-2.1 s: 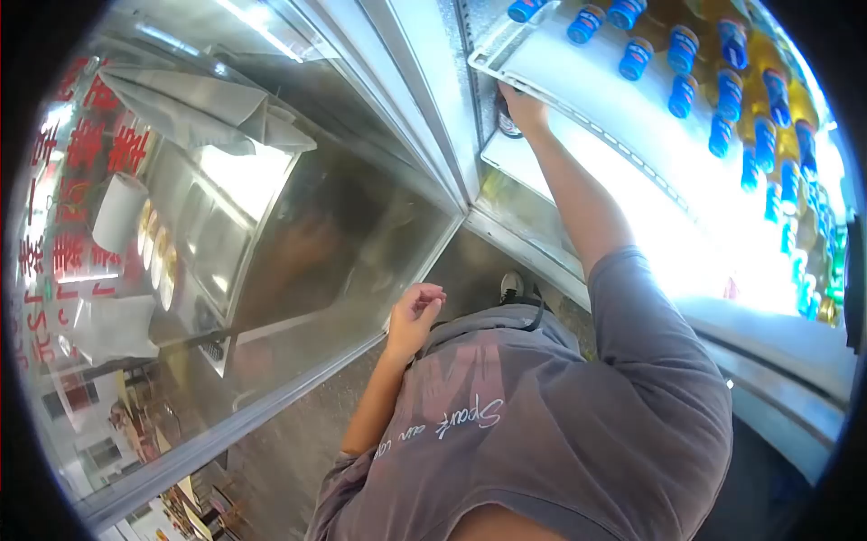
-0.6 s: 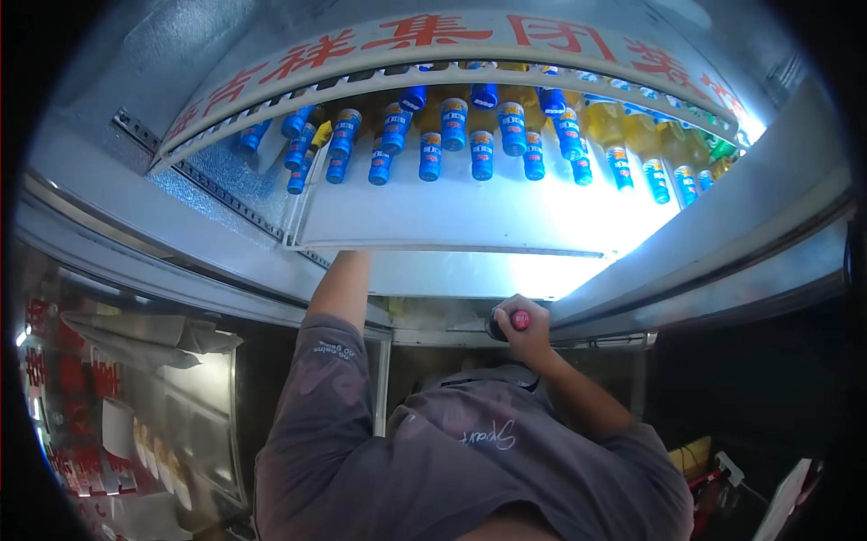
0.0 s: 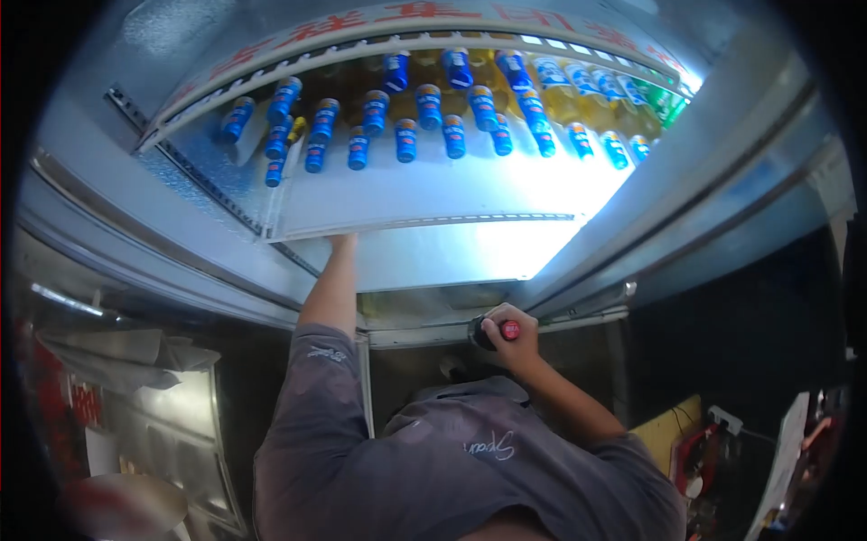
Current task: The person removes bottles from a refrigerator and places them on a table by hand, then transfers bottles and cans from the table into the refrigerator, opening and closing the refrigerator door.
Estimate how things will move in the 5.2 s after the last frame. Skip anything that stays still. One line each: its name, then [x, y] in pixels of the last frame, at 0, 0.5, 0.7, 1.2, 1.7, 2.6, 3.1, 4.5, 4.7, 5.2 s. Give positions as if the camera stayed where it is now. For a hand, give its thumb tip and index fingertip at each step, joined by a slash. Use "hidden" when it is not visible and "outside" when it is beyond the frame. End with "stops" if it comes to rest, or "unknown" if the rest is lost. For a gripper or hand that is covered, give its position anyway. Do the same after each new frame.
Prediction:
dark beer bottle with red cap: [492, 330] [532, 409] [546, 461] outside outside outside outside outside stops
dark beer bottle with red cap: hidden [392, 284] [415, 343] [508, 469] outside outside outside stops
left hand: [355, 200]/[346, 199] [374, 268]/[377, 274] [407, 330]/[406, 335] [538, 481]/[535, 483] outside outside outside outside [465, 516]/[470, 512] [371, 476]/[372, 471]
right hand: [487, 319]/[493, 323] [541, 404]/[543, 411] [557, 460]/[558, 467] outside outside outside outside outside outside [404, 334]/[405, 322]

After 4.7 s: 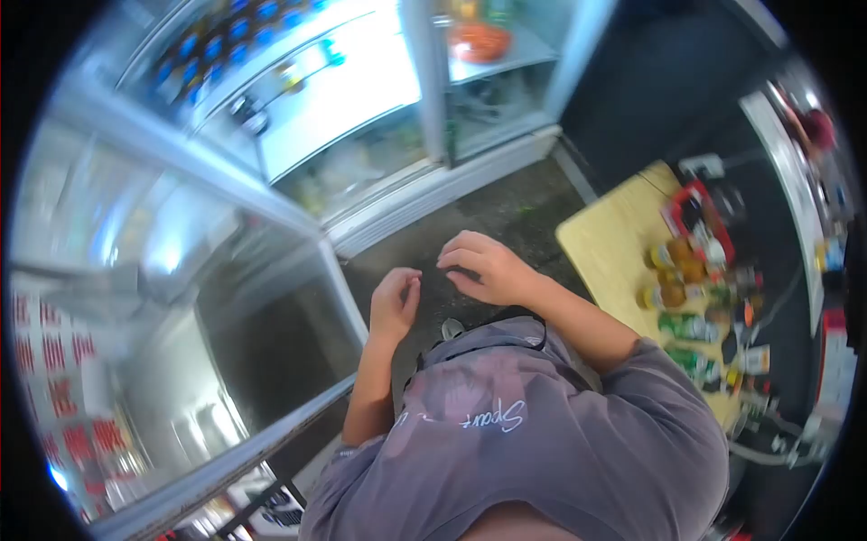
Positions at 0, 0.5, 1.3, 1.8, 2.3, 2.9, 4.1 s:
dark beer bottle with red cap: [253, 118] [253, 118] [264, 121] [272, 124] [295, 133] [450, 232] [691, 349]
left hand: [413, 282]/[415, 274] [320, 292]/[321, 288] [290, 252]/[287, 249] [298, 255]/[294, 251] [327, 287]/[325, 280] [475, 278]/[433, 203] [689, 376]/[697, 335]
right hand: [454, 275]/[445, 265] [309, 153]/[308, 147] [258, 116]/[265, 108] [256, 109]/[263, 101] [281, 119]/[284, 108] [443, 205]/[438, 188] [724, 348]/[725, 328]

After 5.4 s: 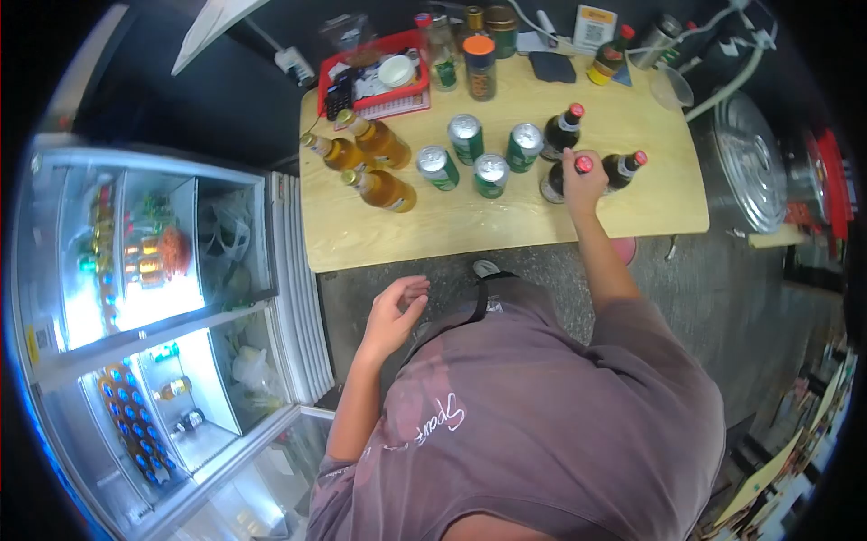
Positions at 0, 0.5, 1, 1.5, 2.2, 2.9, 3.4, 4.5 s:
glass refrigerator door with metal frame: [257, 494] [257, 494] [257, 494] outside [212, 488] [174, 431] [184, 413] [184, 413]
left hand: [423, 299]/[424, 279] [339, 352]/[332, 338] outside outside [280, 496]/[276, 491] [219, 373]/[196, 374] [307, 371]/[303, 359] [337, 399]/[334, 392]
right hand: [566, 150]/[573, 156] [449, 149]/[453, 124] [243, 403]/[237, 413] [276, 442]/[272, 448] [282, 441]/[277, 442] [291, 391]/[286, 388] [299, 377]/[296, 372] [313, 397]/[310, 392]

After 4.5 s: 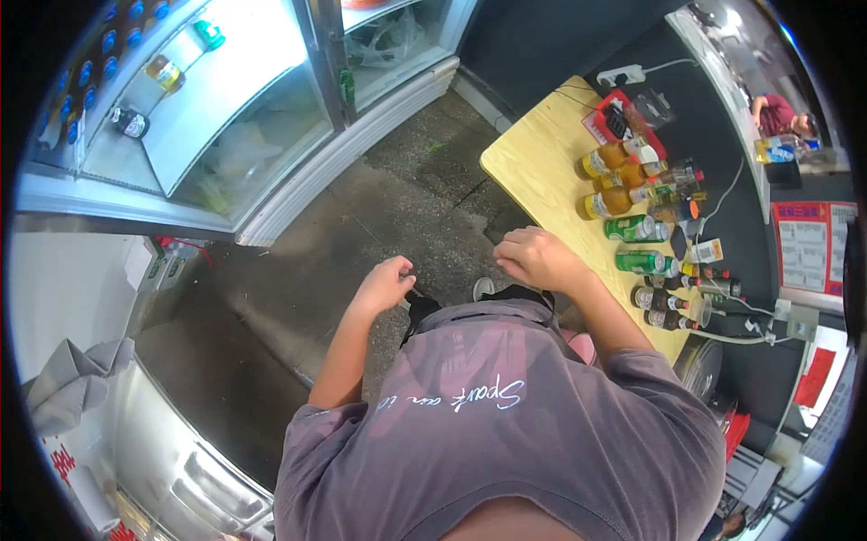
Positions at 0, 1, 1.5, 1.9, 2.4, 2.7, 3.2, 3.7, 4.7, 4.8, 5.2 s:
left hand: [413, 279]/[408, 269] [580, 332]/[579, 327] [627, 349]/[626, 345] [620, 351]/[618, 346] [608, 353]/[606, 347] [610, 350]/[609, 345] [604, 349]/[603, 343] [603, 350]/[602, 343] [580, 344]/[579, 337] stops
right hand: [505, 265]/[506, 258] [637, 330]/[641, 328] [701, 332]/[711, 333] [689, 315]/[692, 316] [683, 315]/[688, 315] [682, 316]/[687, 314] [679, 317]/[685, 313] [690, 315]/[703, 319] [694, 289]/[700, 289] [687, 282]/[695, 281] [680, 276]/[687, 276]

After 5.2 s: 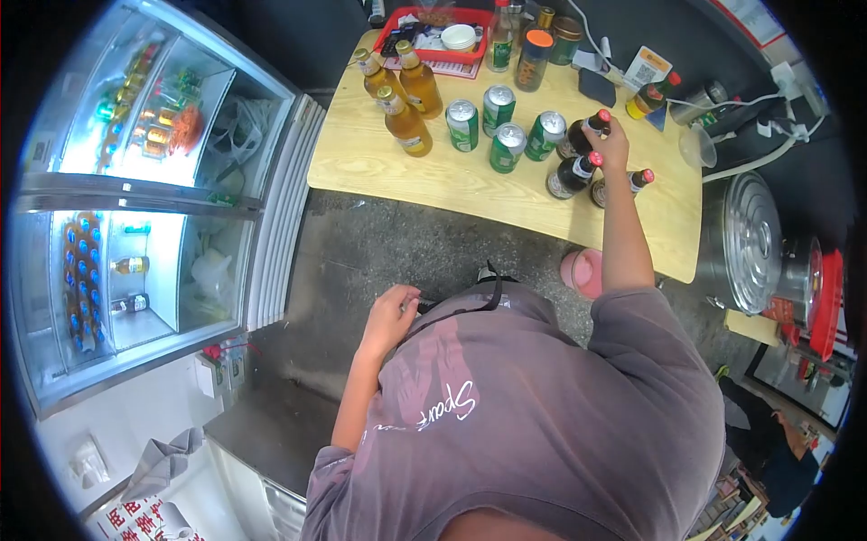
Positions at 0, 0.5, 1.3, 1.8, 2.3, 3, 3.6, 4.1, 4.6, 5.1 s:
dark beer bottle with red cap: [580, 135] [581, 136] [580, 137] [592, 117] [508, 47] [243, 277] [214, 197] [214, 176] [201, 188] [191, 251]
glass refrigerator door with metal frame: [138, 284] [138, 284] [138, 284] [138, 284] [138, 284] [138, 284] [138, 284] [113, 279] [108, 288] [96, 320]
left hand: [415, 300]/[415, 293] [418, 297]/[419, 290] [416, 300]/[418, 292] [409, 302]/[410, 295] [362, 304]/[362, 295] [260, 329]/[259, 323] [140, 217]/[133, 220] [137, 205]/[130, 208] [150, 226]/[143, 225] [165, 338]/[157, 339]
right hand: [583, 126]/[599, 118] [584, 125]/[598, 119] [583, 104]/[584, 111] [596, 80]/[596, 88] outside [205, 272]/[208, 273] [188, 196]/[190, 196] [189, 176]/[192, 175] [175, 188]/[178, 186] [166, 260]/[168, 257]

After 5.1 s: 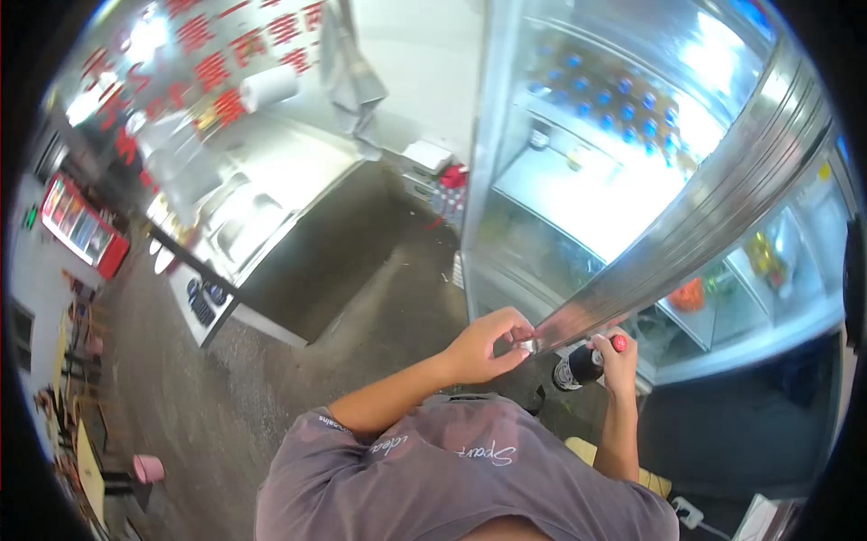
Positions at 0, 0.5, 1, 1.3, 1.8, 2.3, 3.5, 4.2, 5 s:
dark beer bottle with red cap: [585, 364] [462, 346] [443, 320] [500, 252] [550, 181] [545, 172] [543, 163] [533, 157] [530, 156]
glass refrigerator door with metal frame: [596, 176] [410, 147] [370, 155] [338, 166] [389, 155] stops
left hand: [524, 351]/[528, 334] [334, 328]/[328, 306] [310, 299]/[275, 270] [419, 279]/[414, 258] [498, 232]/[506, 219] [498, 219]/[504, 208] [488, 242]/[492, 233] stops
right hand: [597, 337]/[599, 345] [465, 314]/[468, 322] [438, 292]/[443, 296] [494, 234]/[497, 239] [546, 162]/[547, 167] [542, 157]/[543, 161] [545, 181]/[549, 176] [535, 157]/[539, 152] [533, 159]/[541, 152]

